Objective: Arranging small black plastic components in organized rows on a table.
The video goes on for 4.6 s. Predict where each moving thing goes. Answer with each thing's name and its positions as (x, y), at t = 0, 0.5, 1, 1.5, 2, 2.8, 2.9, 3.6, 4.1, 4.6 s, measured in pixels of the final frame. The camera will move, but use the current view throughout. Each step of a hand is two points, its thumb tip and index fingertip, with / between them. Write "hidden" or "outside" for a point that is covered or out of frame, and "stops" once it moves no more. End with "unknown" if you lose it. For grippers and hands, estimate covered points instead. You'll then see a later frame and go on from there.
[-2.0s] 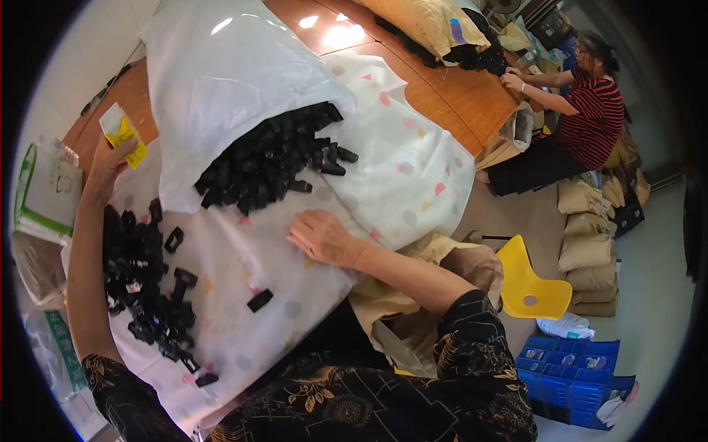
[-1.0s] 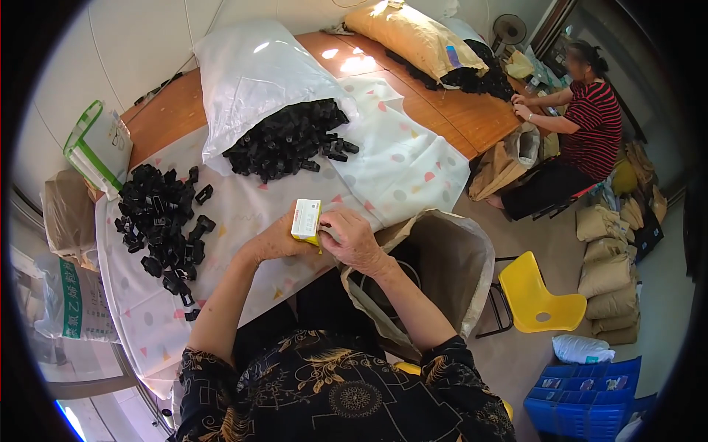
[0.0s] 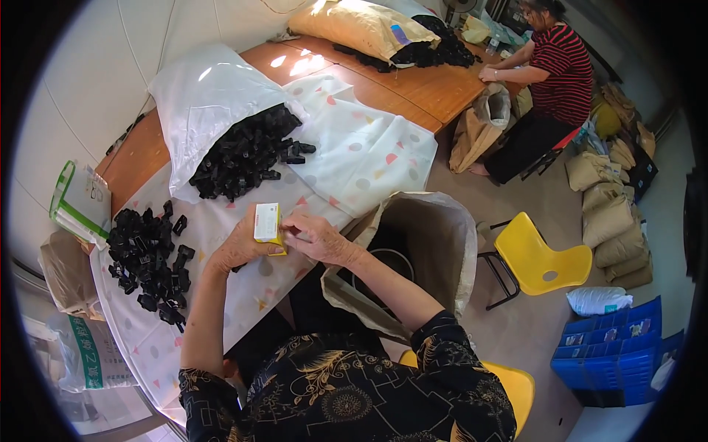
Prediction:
pink striped bendy straw: (288, 229) (329, 199) (341, 188) (267, 266) (268, 263) (320, 263) (321, 260) (346, 270) (322, 282) (301, 292)
clear plastic straw wrapper: (288, 229) (330, 199) (336, 194) (262, 270) (265, 267) (316, 270) (317, 267) (342, 278) (371, 329) (260, 363)
left hand: (283, 255)/(271, 214) (284, 251)/(269, 214) (292, 266)/(278, 238) (250, 265)/(274, 256) (260, 267)/(281, 258) (316, 290)/(320, 292) (316, 291)/(320, 293) (333, 297)/(325, 309) (353, 351)/(341, 351) (119, 412)/(103, 410)
right hand: (291, 241)/(292, 235) (344, 183)/(342, 184) (384, 182)/(373, 168) (303, 273)/(300, 268) (295, 284)/(294, 286) (323, 246)/(316, 242) (321, 249)/(314, 245) (349, 252)/(345, 264) (407, 210)/(415, 220) (305, 287)/(303, 284)

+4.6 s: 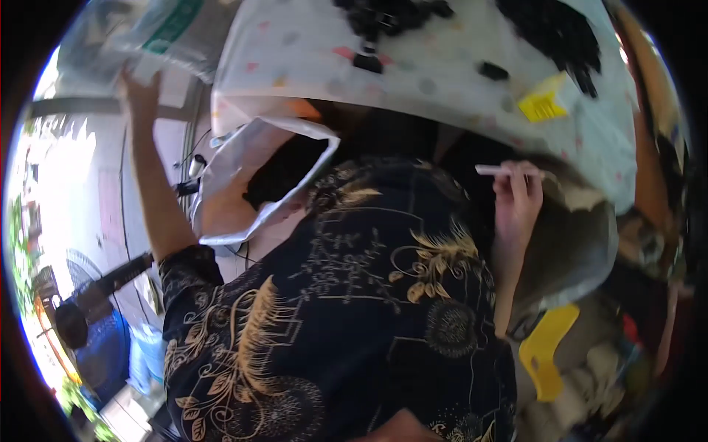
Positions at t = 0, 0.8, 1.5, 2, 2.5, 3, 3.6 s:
yellow and white drink carton: (550, 98) (550, 98) (550, 98) (564, 122) (564, 129) stops
pink striped bendy straw: (507, 170) (478, 176) (499, 184) (619, 147) (615, 137) (608, 129) (599, 137)
clear plastic straw wrapper: (420, 170) (250, 55) stops
left hand: (163, 64)/(146, 52) (475, 165)/(480, 157) (511, 188)/(512, 173) (559, 158)/(569, 86) (558, 156)/(574, 98) (557, 157)/(575, 102) (551, 149)/(573, 110)
right hand: (515, 173)/(517, 169) (483, 195)/(490, 193) (527, 190)/(532, 173) (620, 145)/(609, 137) (610, 127)/(603, 127) (600, 119)/(594, 122) (586, 135)/(605, 127)

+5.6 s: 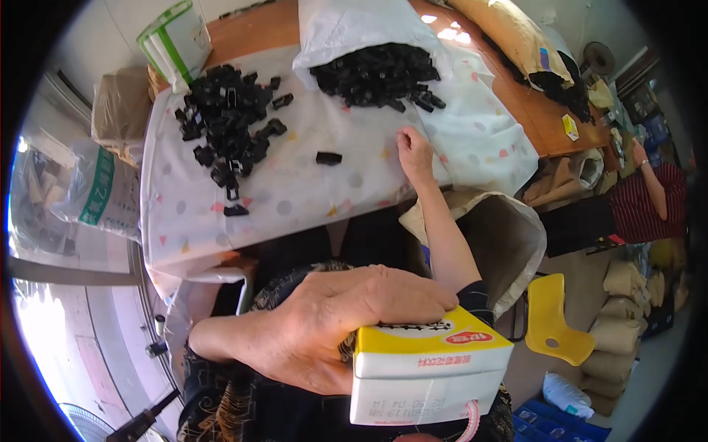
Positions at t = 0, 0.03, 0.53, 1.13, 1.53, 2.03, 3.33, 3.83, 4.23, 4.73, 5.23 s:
yellow and white drink carton: (427, 367) (435, 374) (430, 339) (426, 347) (440, 347) (429, 339) (410, 344) (410, 347) (414, 344) (426, 311) (266, 48)
pink striped bendy straw: (472, 421) (476, 427) (474, 394) (463, 404) (481, 408) (465, 405) (427, 420) (423, 422) (425, 419) (433, 385) (305, 61)
left hand: (413, 381)/(439, 311) (412, 384)/(440, 314) (412, 366)/(431, 282) (409, 367)/(432, 294) (422, 360)/(453, 287) (413, 360)/(434, 290) (369, 373)/(380, 302) (364, 377)/(375, 311) (364, 378)/(381, 305) (364, 337)/(368, 266) (284, 81)/(276, 51)

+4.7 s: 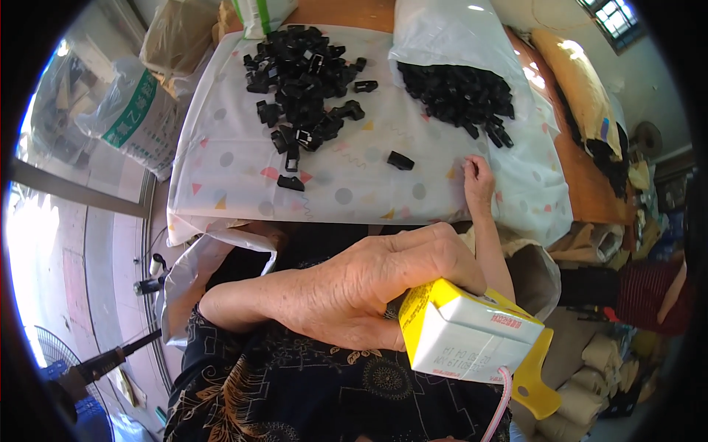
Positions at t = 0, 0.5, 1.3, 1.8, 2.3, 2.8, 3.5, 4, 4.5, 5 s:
yellow and white drink carton: (469, 334) (397, 27) (378, 17) (384, 21) (384, 21) (384, 21) (384, 21) hidden hidden hidden
pink striped bendy straw: (502, 402) (421, 55) hidden hidden hidden hidden hidden hidden hidden hidden
left hand: (440, 353)/(475, 293) (397, 67)/(392, 32) (367, 32)/(364, 20) (330, 26)/(338, 11) (531, 180)/(547, 154) unknown
right hand: (467, 162)/(467, 158) (465, 171)/(464, 168) (466, 179)/(463, 175) (459, 176)/(456, 171) (452, 157)/(452, 154) (453, 151)/(453, 147) (465, 148)/(464, 150) (464, 155)/(464, 150) (411, 167)/(409, 149) (349, 250)/(337, 223)

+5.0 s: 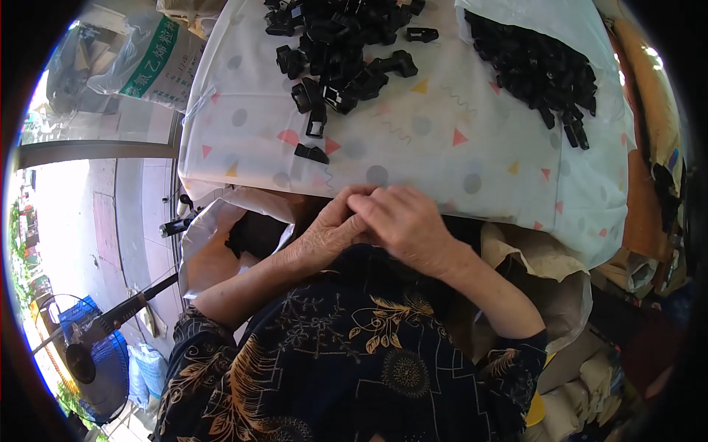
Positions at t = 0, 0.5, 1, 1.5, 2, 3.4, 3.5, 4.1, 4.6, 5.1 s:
black plastic buckle frame: (312, 154) (312, 154) (312, 154) (422, 127) (449, 149) (439, 135) (438, 135) (465, 157) stops
small black plastic insert: hidden hidden hidden hidden (526, 148) (454, 136) (452, 136) (467, 159) stops
small black plastic insert: hidden hidden hidden hidden hidden hidden hidden hidden (566, 128) (534, 139)
left hand: (370, 216)/(377, 198) (235, 236)/(234, 225) (348, 150)/(359, 128) (408, 127)/(412, 115) (428, 149)/(434, 125) (430, 156)/(435, 139) (430, 156)/(435, 139) (406, 118)/(421, 93) (385, 81)/(392, 61) (477, 113)/(476, 99)
right hand: (372, 227)/(360, 197) (329, 153)/(309, 139) (513, 110)/(518, 91) (544, 127)/(545, 117) (523, 154)/(524, 131) (467, 165)/(458, 150) (467, 167)/(458, 150) (496, 145)/(499, 122) (564, 132)/(572, 123) (534, 146)/(536, 132)

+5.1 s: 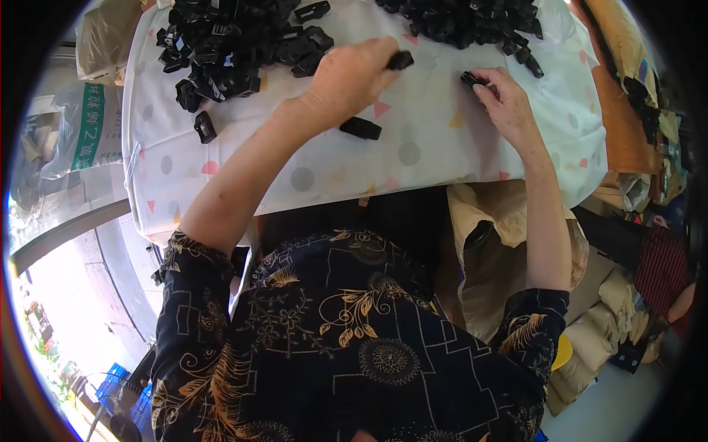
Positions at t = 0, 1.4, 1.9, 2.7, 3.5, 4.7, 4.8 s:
black plastic buckle frame: (398, 60) (374, 61) (374, 61) (374, 61) (393, 73) (383, 83) (381, 83)
black plastic buckle frame: hidden (397, 97) (381, 94) (381, 98) (386, 112) stops
small black plastic insert: (475, 80) (470, 80) (395, 95) (386, 100) (390, 113) stops
small black plastic insert: hidden hidden hidden hidden (494, 83) (396, 90) (392, 90)
left hand: (392, 74)/(386, 59) (387, 114)/(390, 90) (385, 112)/(381, 89) (378, 121)/(377, 96) (374, 79)/(378, 63) (389, 99)/(389, 78) (384, 98)/(384, 76)
right hand: (474, 87)/(472, 72) (476, 94)/(473, 77) (411, 105)/(401, 87) (408, 131)/(398, 103) (496, 90)/(498, 80) (419, 107)/(405, 83) (413, 109)/(399, 83)

